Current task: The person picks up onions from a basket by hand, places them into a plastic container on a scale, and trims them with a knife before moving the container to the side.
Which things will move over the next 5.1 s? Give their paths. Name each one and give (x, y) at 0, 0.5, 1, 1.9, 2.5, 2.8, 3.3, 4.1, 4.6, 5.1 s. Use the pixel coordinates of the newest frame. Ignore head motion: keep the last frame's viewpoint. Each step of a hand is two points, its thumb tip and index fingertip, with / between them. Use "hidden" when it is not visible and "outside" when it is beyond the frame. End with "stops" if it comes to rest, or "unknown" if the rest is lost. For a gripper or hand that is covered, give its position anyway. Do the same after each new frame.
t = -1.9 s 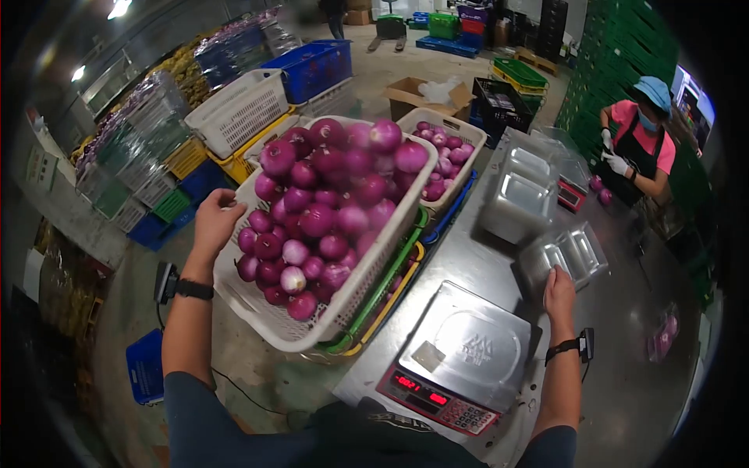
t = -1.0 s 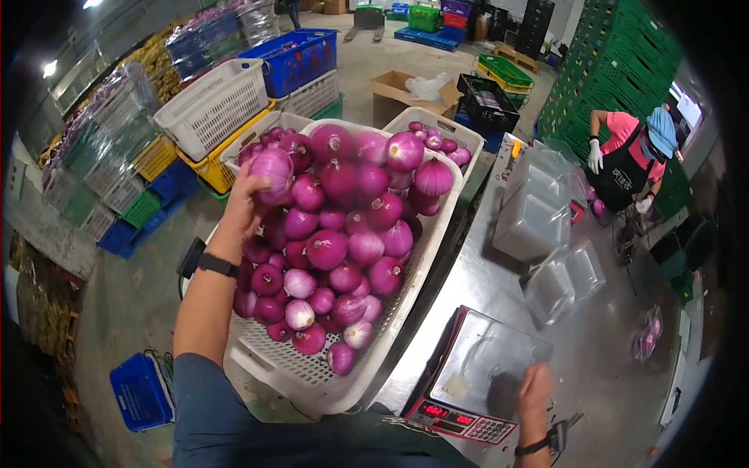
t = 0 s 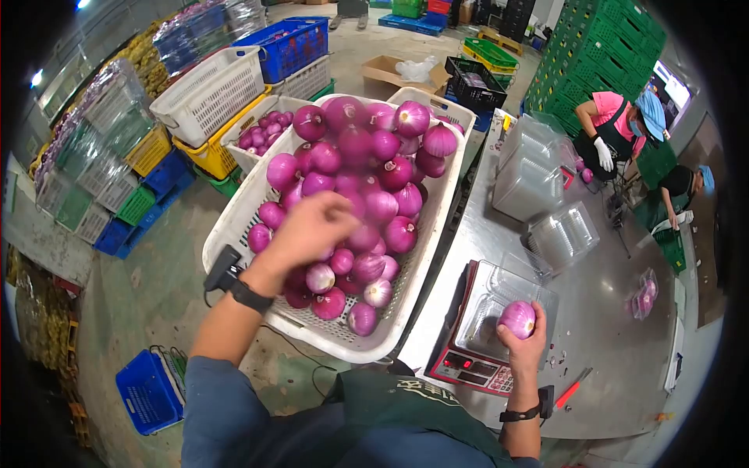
clear plastic clamshell container: (503, 307) (503, 307) (503, 307) (506, 312) (513, 325) (514, 326) (540, 336) (535, 323) stops
large red onion: (517, 319) (510, 328) (510, 328) (510, 328) (510, 328) (510, 328) (510, 328) (516, 323) (506, 333) (515, 334)
dark red onion: hidden (329, 158) (326, 157) (389, 322) (464, 377) (463, 368) (473, 371) (473, 372) (481, 377) (482, 378)
left hand: (355, 225)/(351, 212) (333, 171)/(321, 142) (339, 166)/(324, 138) (369, 291)/(391, 287) (478, 350)/(476, 351) (475, 335)/(472, 343) (485, 335)/(485, 345) (485, 342)/(486, 349) (494, 349)/(494, 354) (496, 349)/(494, 355)
right hand: (500, 327)/(530, 302) (535, 336)/(552, 326) (543, 368)/(550, 366) (556, 320)/(557, 318) (538, 348)/(560, 315) (528, 367)/(549, 339) (546, 363)/(556, 354) (513, 343)/(538, 317) (520, 324)/(520, 320) (554, 304)/(565, 297)

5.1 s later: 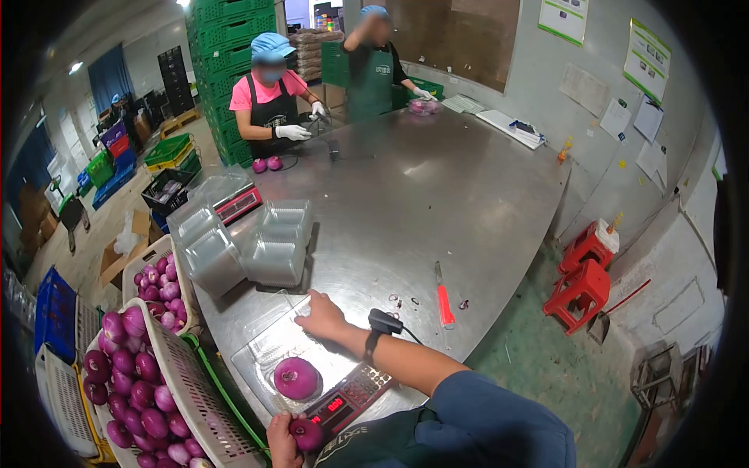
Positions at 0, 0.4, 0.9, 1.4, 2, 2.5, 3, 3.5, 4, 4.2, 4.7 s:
clear plastic clamshell container: (290, 360) (302, 373) (310, 368) (361, 318) (399, 183) (344, 179) stops
large red onion: (296, 378) (296, 378) (296, 378) (346, 326) (398, 180) (341, 181) stops
dark red onion: (307, 434) (304, 436) (308, 429) (345, 397) (324, 390) (275, 386) (251, 421) (272, 408) (285, 346) (303, 349) (316, 337)
clear plastic clamshell container: hidden hidden hidden hidden (281, 227) (276, 240) (267, 204) (301, 338) stops
left hand: (284, 411)/(293, 413) (284, 418)/(293, 416) (291, 409)/(299, 409) (337, 373)/(342, 375) (303, 363)/(311, 363) (265, 388)/(257, 364) (215, 433)/(240, 407) (229, 417)/(263, 407) (124, 429)/(121, 427) (127, 398)/(120, 403) (144, 403)/(123, 382)
right hand: (300, 316)/(307, 296) (346, 377)/(309, 341) (351, 373)/(342, 356) (361, 321)/(360, 310) (394, 203)/(400, 203) (263, 266)/(269, 270) (271, 242)/(272, 247) (297, 432)/(261, 392) (271, 367)/(267, 352) (285, 363)/(281, 351) (300, 360)/(300, 324)

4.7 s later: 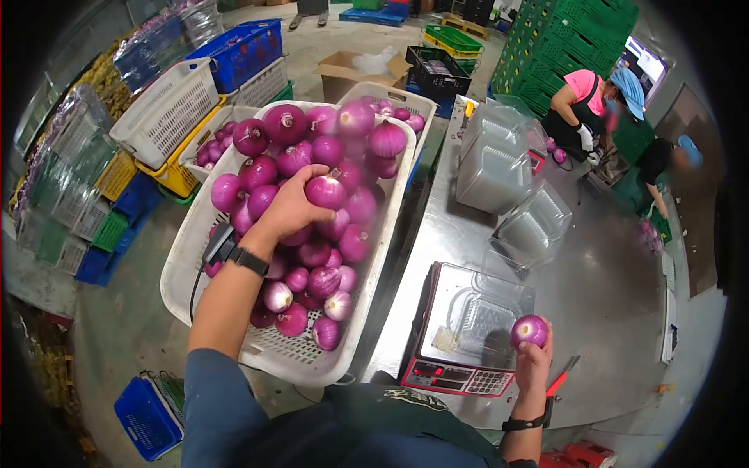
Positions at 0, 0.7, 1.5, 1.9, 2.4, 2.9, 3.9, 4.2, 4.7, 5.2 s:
dark red onion: (529, 332) (520, 326) (513, 328) (513, 328) (513, 328) (513, 328) (614, 306) (649, 278) hidden hidden
clear plastic clamshell container: (487, 311) (487, 311) (487, 311) (487, 311) (493, 308) (502, 336) (601, 299) (638, 263) stops
red onion: (325, 193) (509, 340) (495, 334) (495, 334) (495, 334) (495, 334) (614, 291) (650, 267) hidden hidden
clear plastic clamshell container: hidden hidden hidden hidden hidden (537, 225) (537, 225) (537, 225) (534, 220) (498, 312)
left hand: (332, 216)/(325, 174) (511, 357)/(519, 325) (452, 334)/(443, 321) (455, 341)/(447, 332) (457, 340)/(449, 333) (471, 349)/(467, 347) (470, 297)/(462, 283) (301, 243)/(286, 237) (306, 234)/(286, 205) (295, 206)/(298, 201)
right hand: (525, 343)/(541, 317) (520, 345)/(539, 318) (552, 296)/(547, 295) (551, 288)/(542, 291) (538, 284)/(540, 273) (524, 359)/(529, 338) (606, 306)/(601, 307) (585, 261)/(585, 259) (535, 233)/(535, 242) (510, 320)/(511, 319)

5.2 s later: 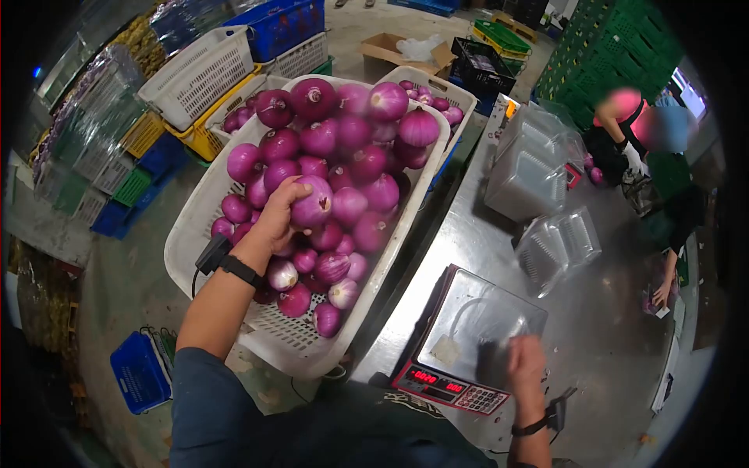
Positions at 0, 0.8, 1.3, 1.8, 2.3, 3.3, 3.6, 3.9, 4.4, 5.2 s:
large light purple onion: (310, 201) (352, 345) (364, 356) (502, 353) (487, 342) (492, 354) (492, 354) (492, 354) (492, 354) (477, 344)
streaked red onion: hidden hidden hidden hidden hidden (435, 399) (485, 399) (528, 405) (542, 397) (502, 349)
left hand: (308, 187)/(314, 182) (354, 356)/(375, 307) (361, 356)/(382, 322) (241, 237)/(239, 214) (329, 275)/(342, 262) (433, 430)/(469, 408) (419, 419)/(423, 410) (389, 408)/(393, 389) (462, 371)/(473, 342) (482, 365)/(490, 328)
right hand: (515, 343)/(516, 342) (393, 348)/(401, 350) (354, 378)/(395, 330) (488, 361)/(525, 331) (469, 352)/(507, 327) (424, 441)/(459, 378) (481, 443)/(507, 387) (546, 430)/(532, 402) (542, 417)/(555, 389) (499, 370)/(527, 351)

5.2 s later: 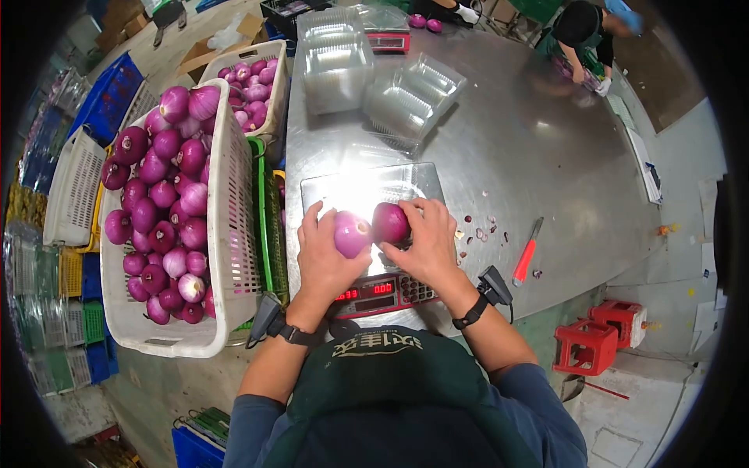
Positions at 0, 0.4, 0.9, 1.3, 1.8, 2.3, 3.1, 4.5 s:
clear plastic clamshell container: (372, 216) (371, 211) (371, 228) (366, 201) (373, 209) (363, 212) stops
large light purple onion: (351, 234) (349, 237) (349, 237) (366, 237) (399, 217) (400, 215) (424, 205) (364, 238)
left hand: (364, 250)/(337, 210) (323, 260)/(317, 250) (319, 262)/(329, 265) (380, 261)/(361, 231) (415, 231)/(392, 201) (409, 235)/(386, 202) (429, 239)/(413, 180) (376, 248)/(352, 216)
right hand: (389, 244)/(404, 207) (412, 184)/(422, 174) (416, 274)/(424, 227) (416, 256)/(427, 233) (424, 256)/(430, 235) (421, 252)/(426, 229) (441, 226)/(446, 189) (406, 235)/(398, 198)

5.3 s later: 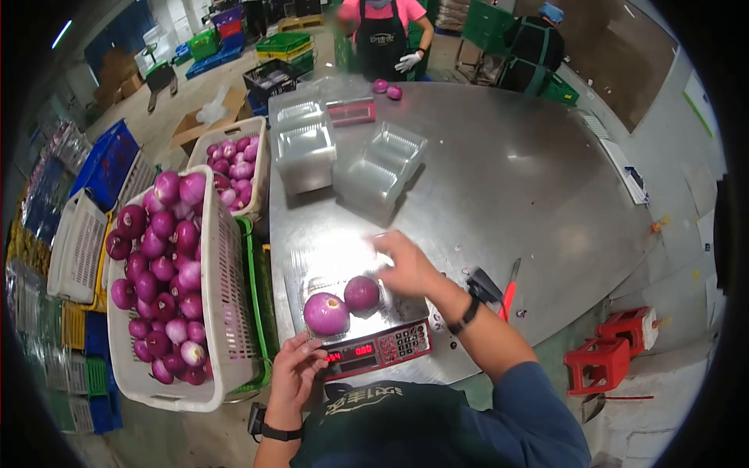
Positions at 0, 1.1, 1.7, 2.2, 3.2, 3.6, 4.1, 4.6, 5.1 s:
clear plastic clamshell container: (339, 290) (430, 278) (538, 125) stops
large light purple onion: (326, 314) (419, 269) (536, 122) stops
streaked red onion: (362, 294) (452, 269) (542, 128) stops
clear plastic clamshell container: (382, 167) (382, 167) (382, 167) (381, 161) (345, 292) (353, 301) (352, 295) (328, 303) (328, 299)
left hand: (304, 345)/(306, 336) (397, 299)/(389, 291) (199, 360)/(184, 355) (203, 362)/(197, 365) (203, 370)/(202, 377) (200, 378)/(196, 383) (204, 372)/(193, 374) (140, 360)/(124, 347) (188, 290)/(188, 261)
right hand: (380, 278)/(368, 239) (473, 260)/(462, 260) (402, 163)/(401, 160) (368, 183)/(373, 191) (362, 352)/(372, 343) (349, 366)/(352, 349) (343, 372)/(348, 364) (312, 368)/(315, 367) (304, 357)/(309, 357)

